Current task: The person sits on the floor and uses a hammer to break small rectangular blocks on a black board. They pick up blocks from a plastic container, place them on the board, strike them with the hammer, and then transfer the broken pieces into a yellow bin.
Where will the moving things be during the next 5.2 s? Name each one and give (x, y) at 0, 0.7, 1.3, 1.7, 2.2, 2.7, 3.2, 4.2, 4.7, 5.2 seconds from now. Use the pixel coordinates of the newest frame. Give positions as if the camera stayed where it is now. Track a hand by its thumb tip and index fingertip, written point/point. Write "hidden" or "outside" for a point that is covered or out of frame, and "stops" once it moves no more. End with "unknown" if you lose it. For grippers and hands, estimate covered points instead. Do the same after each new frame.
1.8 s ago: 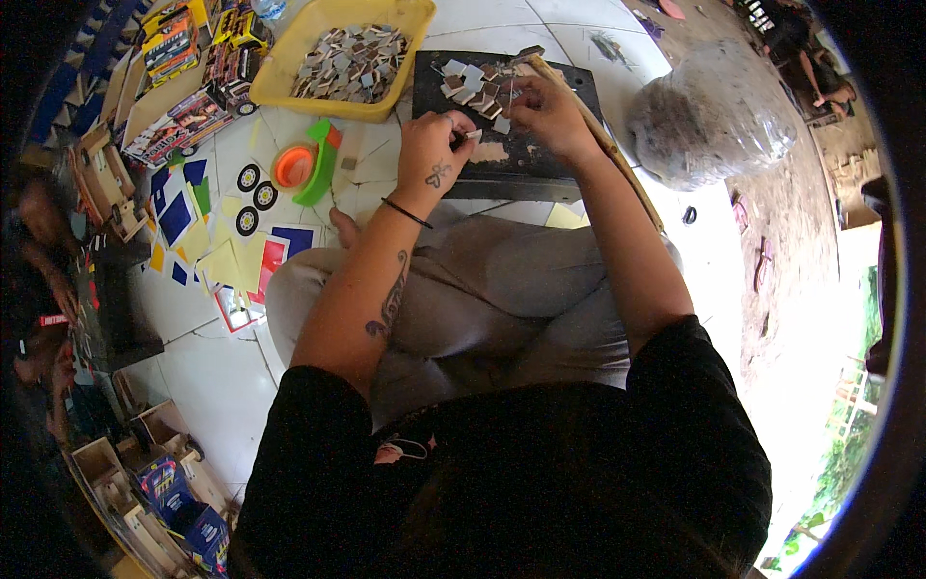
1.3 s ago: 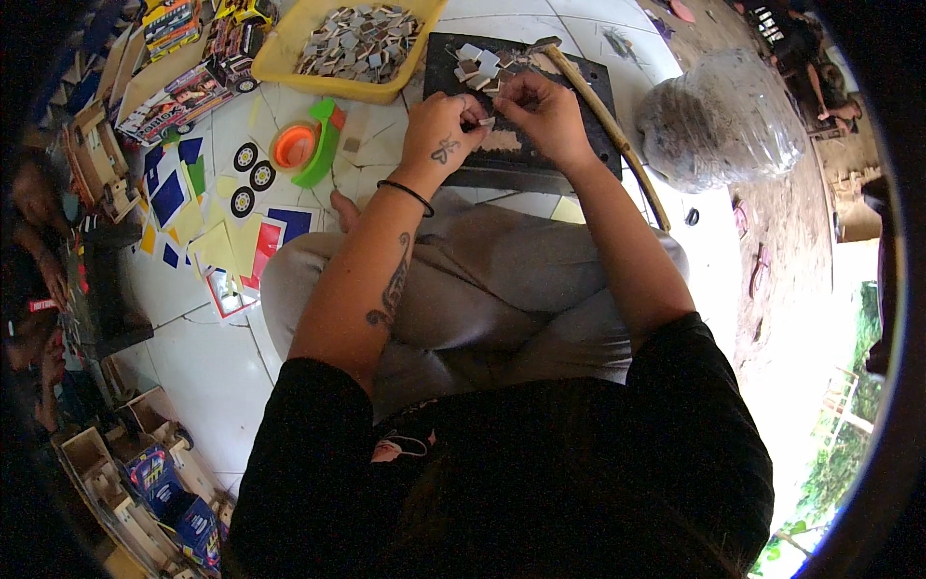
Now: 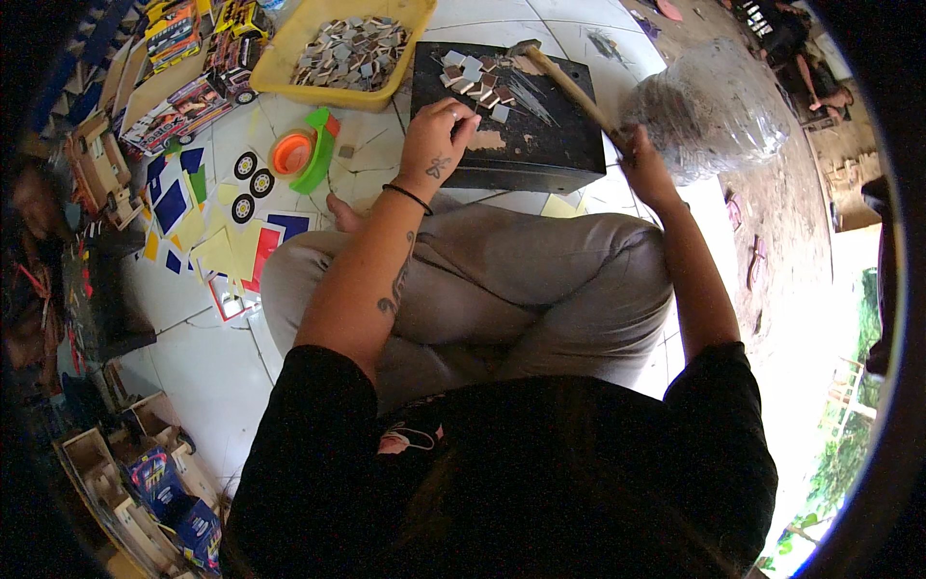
wooden-handled hammer: (582, 98) (561, 142) (554, 152) (550, 157) (585, 99) (591, 114) stops
small grey square block: hidden hidden hidden hidden hidden (461, 79) (461, 96) (478, 131) stops
left hand: (477, 120)/(469, 121) (472, 121)/(468, 120) (474, 121)/(467, 124) (475, 121)/(467, 122) (398, 70)/(386, 65) (460, 98)/(465, 81) (459, 100)/(457, 89) (477, 139)/(472, 129) (475, 138)/(472, 126) (486, 126)/(477, 119)
right hand: (613, 157)/(620, 127) (619, 260)/(622, 218) (618, 256)/(620, 214) (619, 248)/(618, 208) (623, 153)/(625, 134) (524, 116)/(522, 109) (530, 107)/(536, 103) (488, 115)/(492, 110) (488, 115)/(491, 110) (494, 115)/(495, 103)

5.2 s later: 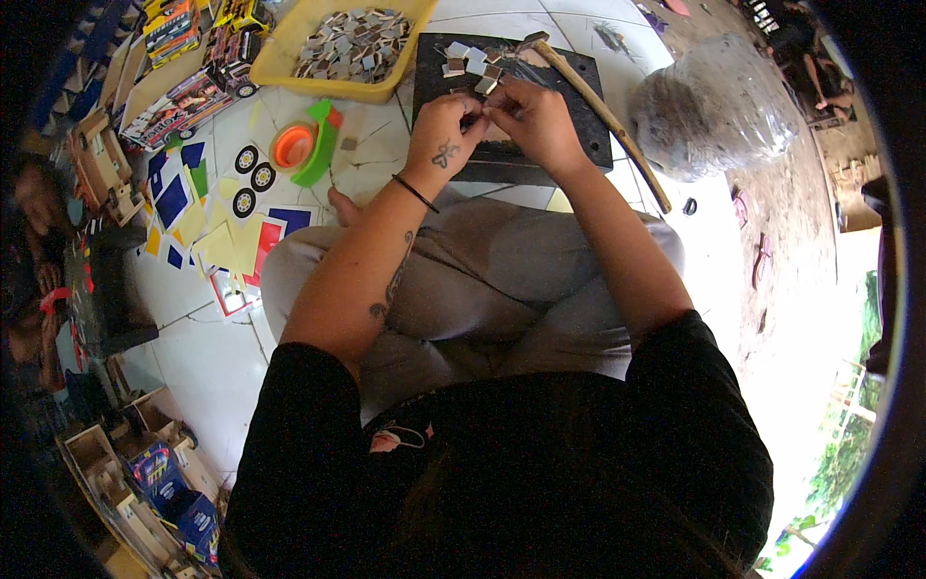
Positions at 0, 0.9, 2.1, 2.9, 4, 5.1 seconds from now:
wooden-handled hammer: (599, 109) (566, 153) (576, 143) (593, 142) (584, 81) (584, 81)
small grey square block: hidden hidden hidden hidden (457, 97) (481, 113)
left hand: (491, 118)/(482, 112) (490, 116)/(482, 116) (490, 116)/(479, 116) (490, 118)/(481, 121) (456, 101)/(440, 88) (479, 121)/(478, 113)
right hand: (499, 107)/(500, 95) (612, 233)/(613, 186) (616, 237)/(616, 181) (616, 239)/(616, 184) (542, 111)/(544, 110) (504, 90)/(508, 87)

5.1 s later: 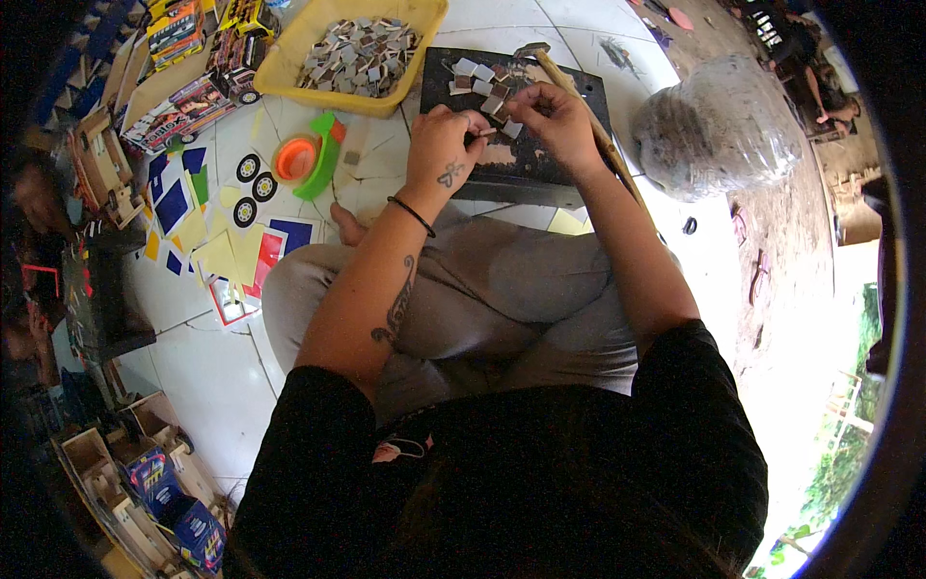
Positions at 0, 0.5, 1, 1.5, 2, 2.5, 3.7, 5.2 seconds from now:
wooden-handled hammer: (596, 124) (596, 124) (596, 124) (591, 116) (576, 161) (588, 160) (572, 176) (612, 137)
left hand: (484, 139)/(483, 131) (482, 141)/(481, 132) (488, 137)/(480, 127) (494, 129)/(488, 129) (494, 128)/(489, 126) (494, 128)/(488, 127) (495, 129)/(487, 129) (467, 131)/(459, 117)
right hand: (510, 109)/(515, 106) (500, 117)/(505, 116) (496, 119)/(504, 118) (622, 172)/(626, 133) (635, 262)/(635, 231) (639, 276)/(644, 241) (636, 271)/(637, 237) (545, 121)/(559, 118)

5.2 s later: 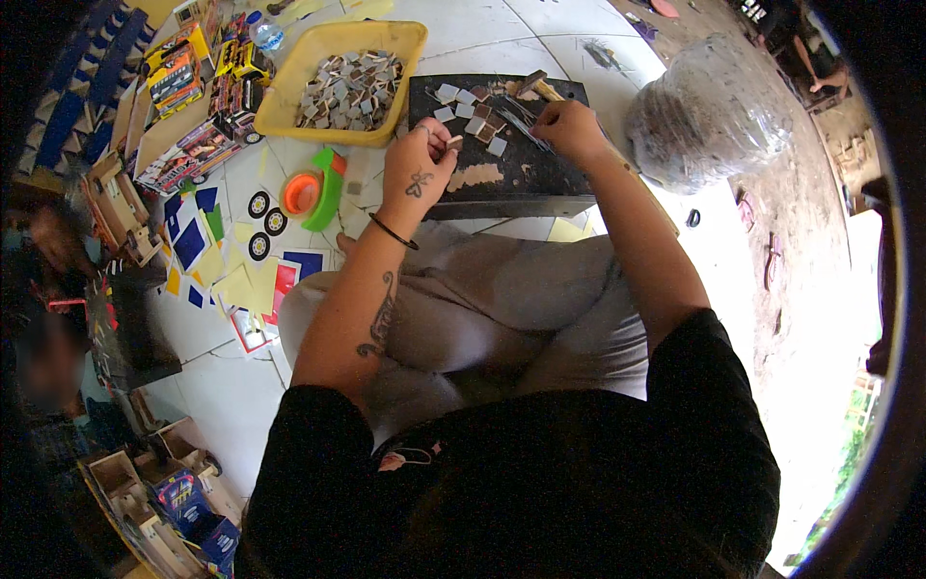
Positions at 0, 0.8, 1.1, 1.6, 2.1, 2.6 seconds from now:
wooden-handled hammer: (550, 94) (550, 94) (550, 94) (550, 94) (597, 124) (557, 166)
small grey square block: (454, 142) (483, 159) (483, 152) (482, 154) (485, 148) (485, 147)
left hand: (456, 153)/(447, 141) (479, 166)/(473, 158) (479, 162)/(474, 154) (482, 157)/(476, 146) (488, 148)/(482, 147) (488, 146)/(482, 147)
right hand: (532, 134)/(546, 128) (490, 141)/(493, 136) (490, 137)/(496, 133) (486, 141)/(487, 132) (618, 168)/(619, 130) (613, 236)/(609, 197)

